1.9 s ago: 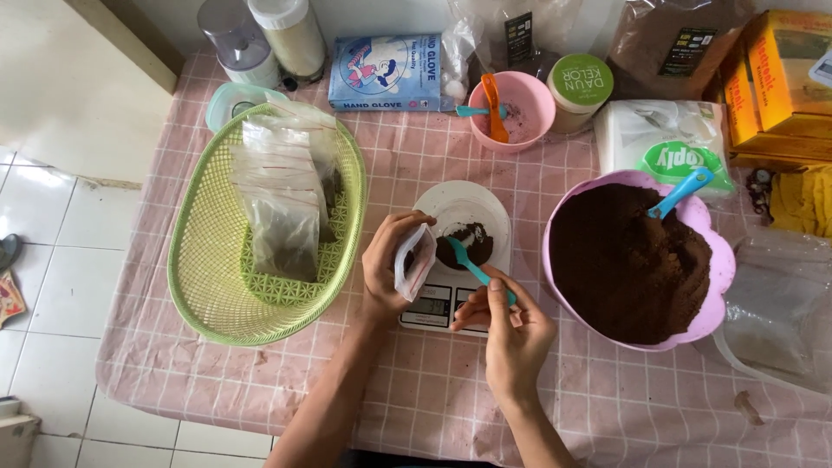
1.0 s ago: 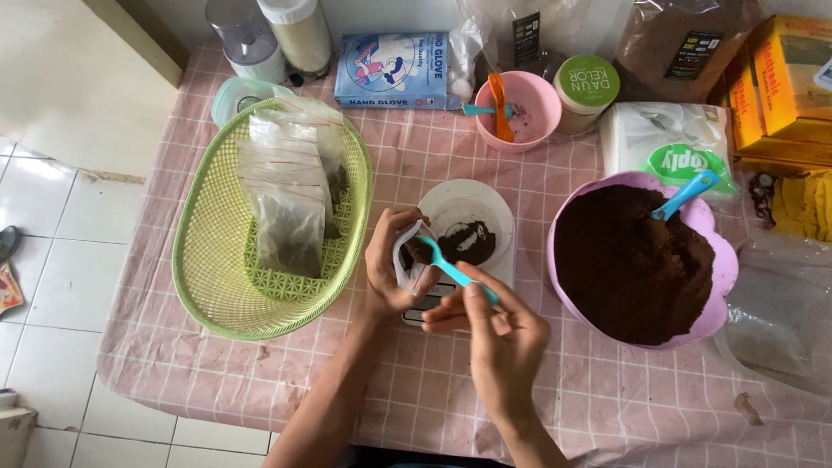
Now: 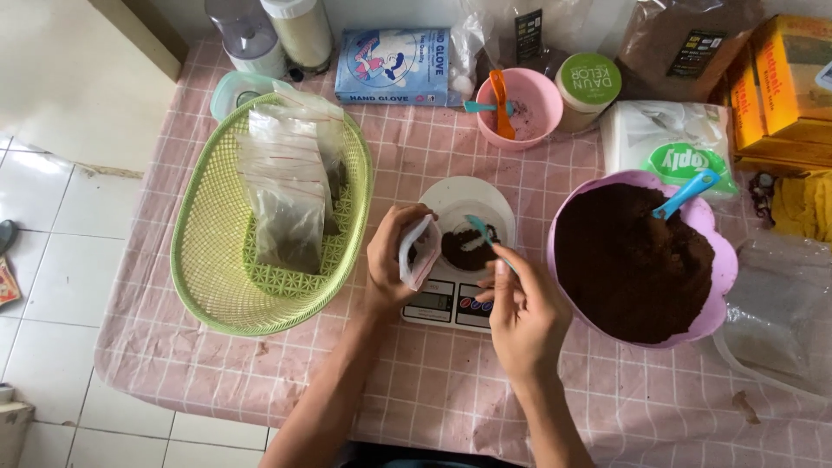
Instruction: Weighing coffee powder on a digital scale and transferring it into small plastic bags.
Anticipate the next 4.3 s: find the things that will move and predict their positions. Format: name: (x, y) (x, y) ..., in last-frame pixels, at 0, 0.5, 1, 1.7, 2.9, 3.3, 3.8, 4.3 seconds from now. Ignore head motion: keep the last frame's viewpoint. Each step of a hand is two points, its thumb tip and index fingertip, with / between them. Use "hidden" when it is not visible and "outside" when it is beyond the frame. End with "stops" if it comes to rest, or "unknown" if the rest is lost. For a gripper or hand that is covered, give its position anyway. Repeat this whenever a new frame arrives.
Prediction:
small teal plastic spoon: (491, 242) (485, 250) (481, 243) (475, 253) (495, 236) (484, 251) (468, 257) (484, 249)
left hand: (442, 242)/(430, 212) (444, 260)/(435, 217) (444, 253)/(437, 220) (445, 249)/(438, 219) (438, 235)/(438, 221) stops
right hand: (508, 263)/(497, 247) (492, 261)/(480, 250) (491, 257)/(476, 245) (483, 272)/(473, 260) (499, 263)/(492, 248) (488, 276)/(489, 257) (485, 275)/(476, 263) (506, 271)/(495, 256)

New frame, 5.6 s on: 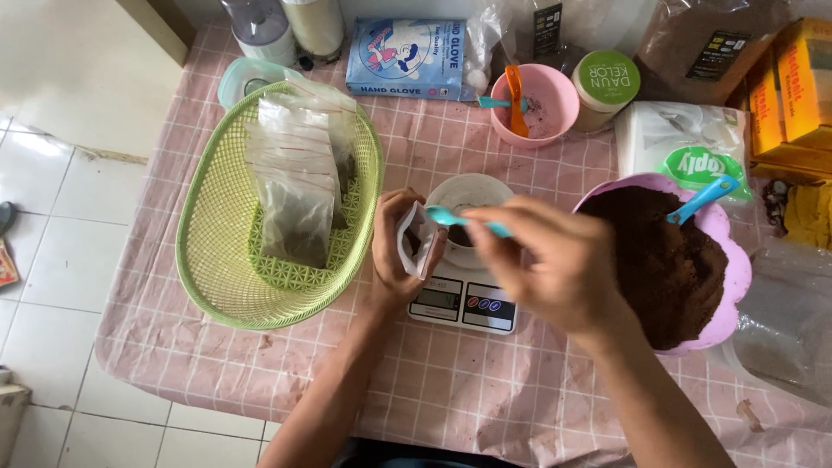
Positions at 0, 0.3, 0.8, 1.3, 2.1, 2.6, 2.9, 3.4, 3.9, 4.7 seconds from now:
small teal plastic spoon: (468, 222) (517, 210) (492, 217) (488, 231) (493, 242) (493, 235) (504, 225) (487, 237) (479, 246) (494, 243)
left hand: (446, 230)/(421, 198) (449, 230)/(428, 189) (447, 229)/(446, 198) (443, 227)/(441, 191) (443, 227)/(443, 191) (440, 227)/(440, 192) (442, 227)/(442, 193) (443, 228)/(439, 196) (443, 226)/(436, 192) (446, 225)/(433, 200)
right hand: (474, 225)/(465, 222) (521, 209)/(517, 206) (510, 232)/(498, 231) (507, 247)/(494, 247) (511, 252)/(501, 252) (509, 258)/(502, 252) (512, 252)/(503, 243) (496, 260)/(485, 248) (485, 265)/(485, 253) (511, 266)/(512, 253)

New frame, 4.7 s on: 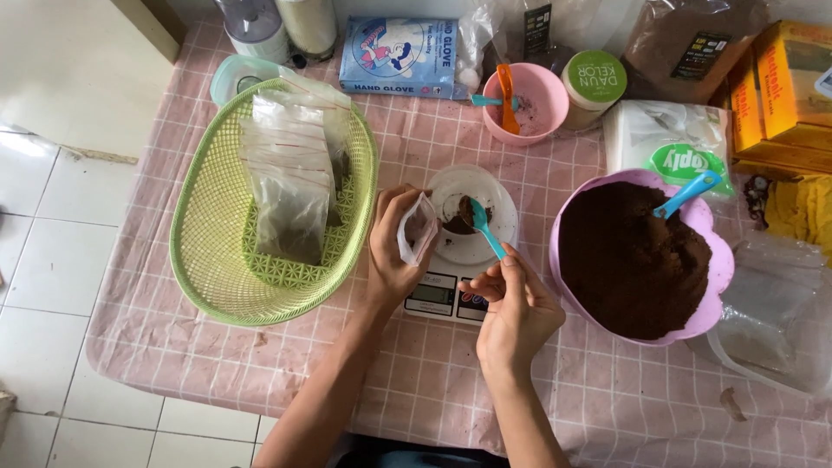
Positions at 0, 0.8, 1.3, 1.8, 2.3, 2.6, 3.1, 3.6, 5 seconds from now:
small teal plastic spoon: (490, 237) (499, 231) (466, 264) (427, 258) (506, 218) (473, 224) (467, 231) (477, 222) (482, 247)
left hand: (443, 219)/(430, 194) (458, 240)/(433, 204) (448, 252)/(427, 206) (455, 254)/(428, 210) (443, 220)/(421, 196) stops
right hand: (508, 259)/(508, 246) (519, 252)/(517, 239) (478, 293)/(479, 264) (436, 282)/(421, 259) (520, 224)/(511, 212) (483, 227)/(470, 217) (478, 246)/(466, 235) (490, 244)/(475, 232) (494, 262)/(486, 246)

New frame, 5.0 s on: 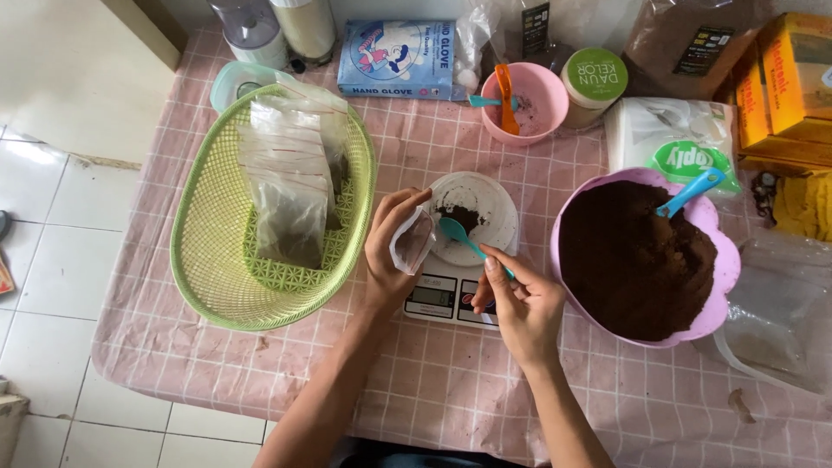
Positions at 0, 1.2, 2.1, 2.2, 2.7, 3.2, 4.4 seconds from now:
clear plastic weighing cup: (462, 212) (462, 212) (462, 212) (462, 212) (462, 212) (462, 212) (460, 234)
right hand: (488, 263)/(480, 247) (498, 267)/(491, 251) (501, 258)/(488, 254) (500, 257)/(487, 252) (497, 258)/(485, 252) (477, 264)/(460, 255) (476, 273)/(455, 259)

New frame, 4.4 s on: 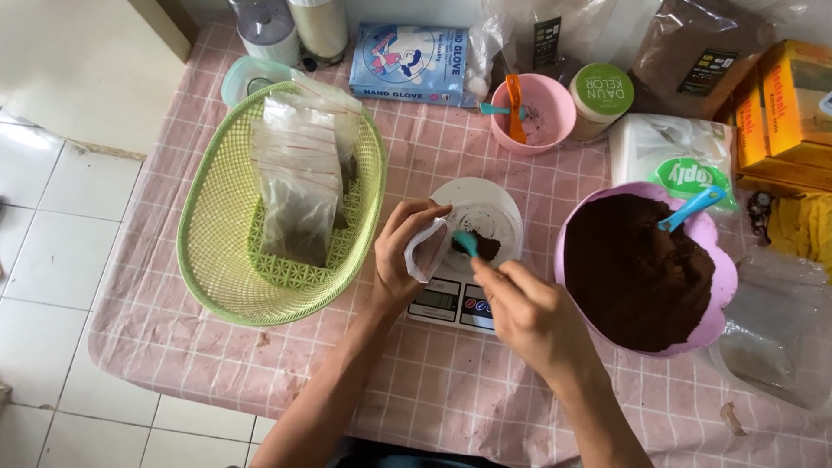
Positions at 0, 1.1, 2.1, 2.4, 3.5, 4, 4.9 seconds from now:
small teal plastic spoon: (474, 255) (481, 269) (493, 275) (498, 267) (499, 265) (518, 252) (489, 256)
left hand: (442, 225)/(450, 207) (451, 238)/(450, 215) (448, 237)/(448, 214) (448, 239)/(447, 215) (442, 228)/(450, 214) (448, 234)/(447, 214) (454, 243)/(440, 216)
right hand: (488, 274)/(468, 260) (480, 296)/(480, 275) (511, 304)/(506, 277) (524, 297)/(505, 265) (520, 276)/(496, 264) (528, 287)/(524, 257) (496, 276)/(498, 255)

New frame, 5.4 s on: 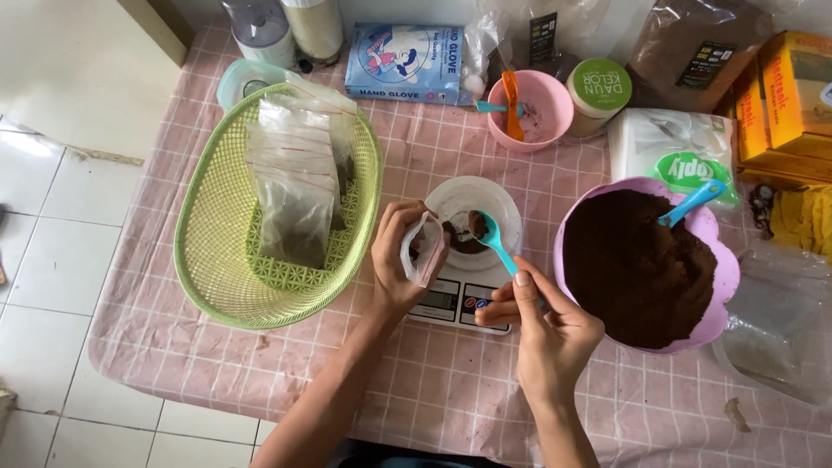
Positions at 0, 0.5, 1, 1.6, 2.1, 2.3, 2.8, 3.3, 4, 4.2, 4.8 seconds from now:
small teal plastic spoon: (504, 256) (456, 269) (451, 258) (430, 256) (530, 236) (514, 237) (482, 245) (486, 227) (496, 218) (488, 232) (497, 234)
left hand: (447, 239)/(429, 215) (446, 263)/(428, 217) (449, 258)/(428, 228) (449, 268)/(430, 226) (443, 230)/(427, 193) (445, 232)/(436, 201) (448, 235)/(448, 209) (437, 235)/(446, 211) (435, 234)/(439, 206) stops
right hand: (515, 283)/(515, 259) (460, 280)/(457, 264) (461, 253)/(446, 248) (440, 268)/(424, 260) (548, 243)/(535, 229) (524, 244)/(513, 233) (493, 260)/(478, 252) (501, 253)/(483, 240) (504, 246)/(488, 228) (488, 262)/(477, 246) (497, 267)/(487, 252)

